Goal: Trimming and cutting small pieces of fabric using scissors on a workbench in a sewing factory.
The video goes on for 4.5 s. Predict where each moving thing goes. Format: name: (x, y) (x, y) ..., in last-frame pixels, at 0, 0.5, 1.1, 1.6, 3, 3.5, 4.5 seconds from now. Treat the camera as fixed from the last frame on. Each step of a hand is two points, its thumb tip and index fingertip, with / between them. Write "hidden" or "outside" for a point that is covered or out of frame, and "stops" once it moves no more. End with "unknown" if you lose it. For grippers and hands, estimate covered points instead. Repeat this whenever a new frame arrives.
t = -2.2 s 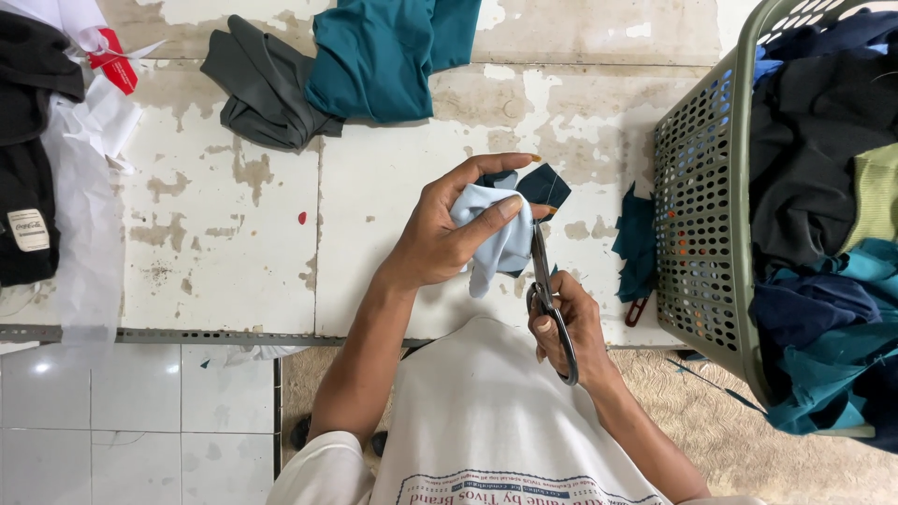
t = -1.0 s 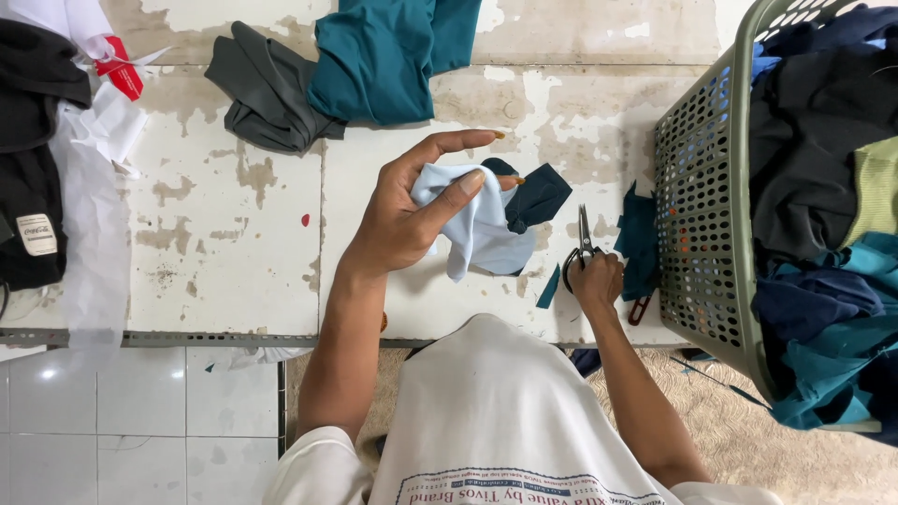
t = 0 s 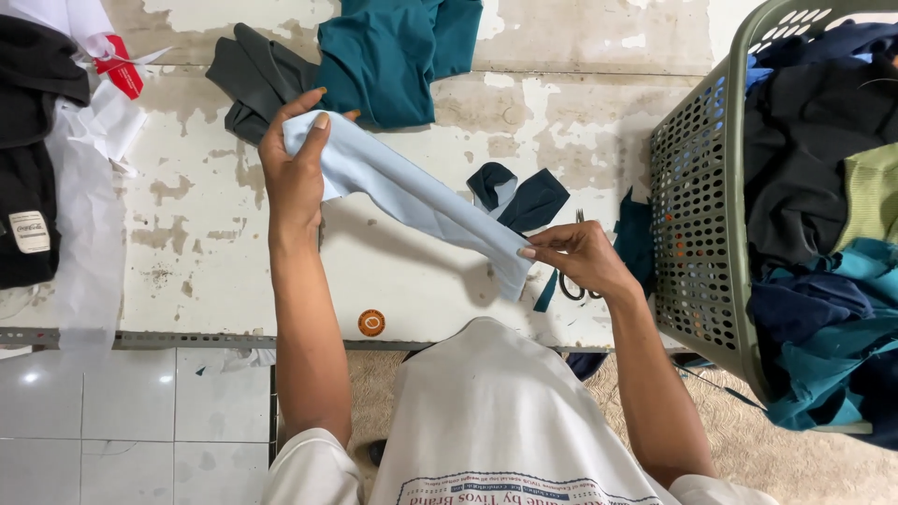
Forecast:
light blue fabric piece: (410, 196) (413, 195) (389, 191) (451, 215) (479, 251) (474, 257) (451, 264)
left hand: (327, 115)/(322, 92) (322, 130)/(322, 113) (304, 147)/(297, 135) (520, 254)/(517, 246) (490, 235)/(495, 237) (486, 244)/(489, 242) (481, 254)/(484, 251)
right hand: (524, 253)/(521, 245) (532, 235)/(529, 226) (536, 208)/(536, 203) (515, 219)/(513, 215) (514, 253)/(507, 238) (505, 241)/(501, 237) (560, 185)/(553, 187)

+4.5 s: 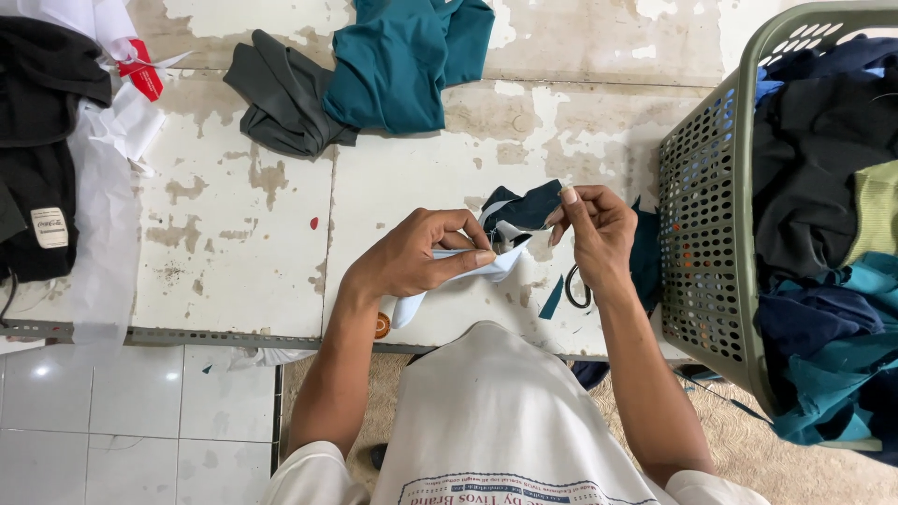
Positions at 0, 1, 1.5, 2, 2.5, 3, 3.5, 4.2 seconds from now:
left hand: (487, 258)/(490, 256) (484, 264)/(499, 213) (483, 281)/(504, 199) (482, 273)/(499, 199) (479, 268)/(492, 207) (477, 267)/(493, 210) (473, 268)/(489, 212) (473, 270)/(491, 218)
right hand: (567, 192)/(560, 195) (483, 268)/(476, 246) (483, 261)/(478, 252) (514, 222)/(504, 223) (518, 225)/(502, 206) (498, 252)/(508, 215) (521, 225)/(534, 203) (544, 197)/(552, 194)

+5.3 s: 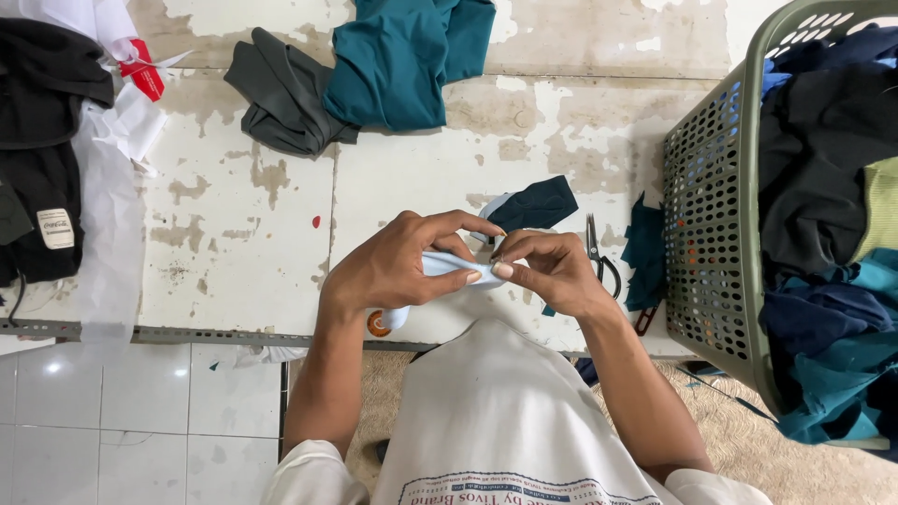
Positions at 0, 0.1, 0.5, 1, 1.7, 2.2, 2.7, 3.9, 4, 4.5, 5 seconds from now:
light blue fabric piece: (456, 269) (456, 267) (452, 265) (457, 272) (504, 276) (507, 280) (508, 281) (483, 282) (484, 271) (491, 239) (502, 244)
left hand: (472, 279)/(501, 234) (474, 277)/(503, 232) (471, 276)/(497, 234) (478, 285)/(509, 251) (487, 247)/(511, 226) (500, 260)/(517, 223) (502, 266)/(518, 226) (503, 264)/(506, 255) (500, 252)/(502, 244) (457, 193)/(468, 223) (427, 215)/(494, 232)
right hand: (497, 274)/(493, 268) (502, 263)/(497, 261) (528, 222)/(522, 228) (515, 281)/(486, 253) (505, 278)/(503, 253) (535, 244)/(527, 240) (521, 247)/(520, 244) (530, 230)/(527, 229) (526, 233)/(525, 229) (516, 231)/(529, 205) (518, 224)/(529, 207)

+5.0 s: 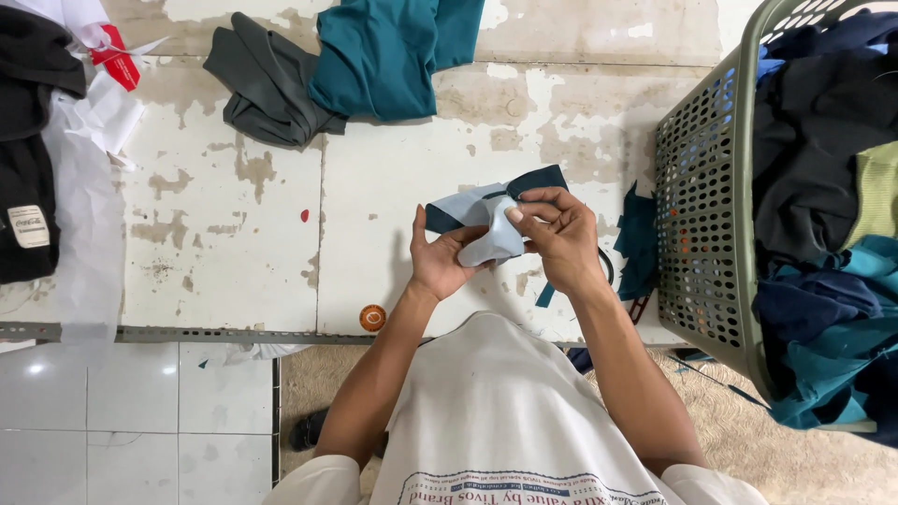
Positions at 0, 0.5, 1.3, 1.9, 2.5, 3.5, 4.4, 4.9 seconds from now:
black-handled scissors: (593, 258) (593, 258) (587, 251) (585, 248) (585, 247) (541, 276) (540, 267) (541, 265)
light blue fabric piece: (495, 236) (508, 223) (487, 216) (484, 214) (475, 213) (476, 209) (476, 211) (480, 216)
left hand: (419, 207)/(487, 223) (512, 255)/(514, 260) (421, 185)/(483, 179) (431, 211)/(472, 189) (411, 234)/(462, 201) (381, 263)/(427, 232) (383, 285)/(426, 252) (386, 295)/(427, 261)
right hand: (513, 215)/(523, 198) (523, 191)/(537, 183) (536, 212)/(547, 202) (576, 270)/(596, 262) (570, 275)/(592, 269) (551, 306)/(519, 311) (546, 292)/(511, 301) (542, 280)/(517, 302)

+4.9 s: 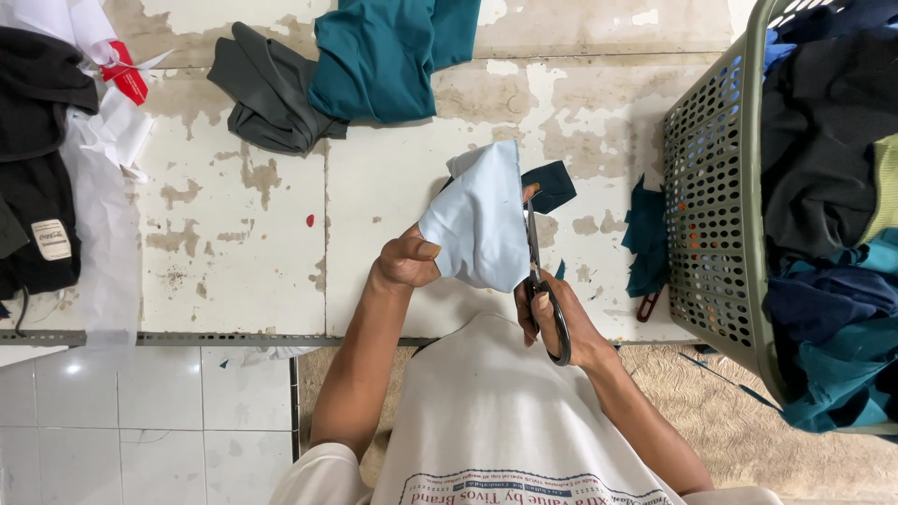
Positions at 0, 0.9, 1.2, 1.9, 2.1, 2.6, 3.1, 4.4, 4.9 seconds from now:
black-handled scissors: (535, 276) (541, 263) (538, 268) (531, 262) (533, 259) (582, 245) (589, 245) (590, 253) (590, 253)
light blue fabric piece: (480, 220) (477, 227) (473, 236) (479, 238) (478, 238) (462, 206) (466, 219) (497, 291) (486, 284)
left hand: (388, 302)/(428, 268) (425, 259)/(468, 217) (426, 261)/(468, 218) (448, 257)/(483, 218) (451, 254)/(485, 215) (441, 240)/(468, 198) (433, 247)/(461, 202) (506, 283)/(498, 274) (499, 274)/(495, 276)
right hand: (540, 289)/(517, 309) (561, 271)/(513, 303) (558, 272)/(513, 307) (533, 271)/(516, 301) (540, 269)/(517, 303) (571, 245)/(578, 266) (580, 255)/(598, 263) (526, 268)/(514, 268) (535, 243)/(525, 244)

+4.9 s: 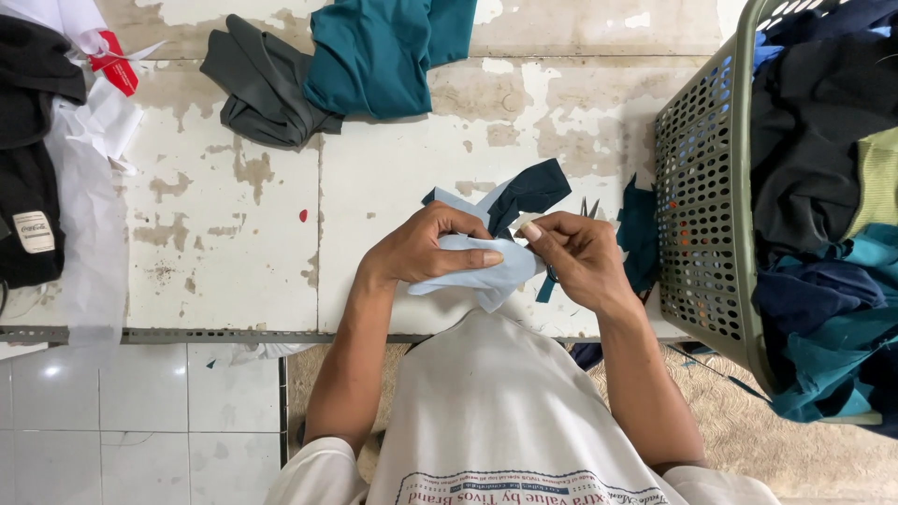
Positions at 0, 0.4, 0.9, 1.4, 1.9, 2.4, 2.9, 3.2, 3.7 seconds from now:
light blue fabric piece: (484, 271) (481, 268) (474, 281) (478, 270) (476, 266) (466, 264) (468, 263) (467, 240) (439, 183)
dark teal fabric piece with pale blue section: (526, 194) (526, 194) (526, 194) (526, 194) (526, 194) (526, 194) (526, 194) (526, 194) (557, 196)
left hand: (498, 259)/(493, 262) (495, 259)/(491, 259) (482, 273)/(475, 274) (501, 265)/(496, 263) (505, 261)/(501, 262) (495, 268)/(491, 264) (502, 267)/(501, 262) (461, 217)/(458, 215) (342, 115)/(338, 123)
right hand: (532, 230)/(523, 232) (537, 221)/(521, 217) (499, 272)/(496, 273) (517, 234)/(516, 237) (516, 251)/(502, 233) (503, 249)/(500, 248) (508, 277)/(488, 254) (527, 275)/(523, 268) (572, 247)/(575, 244)

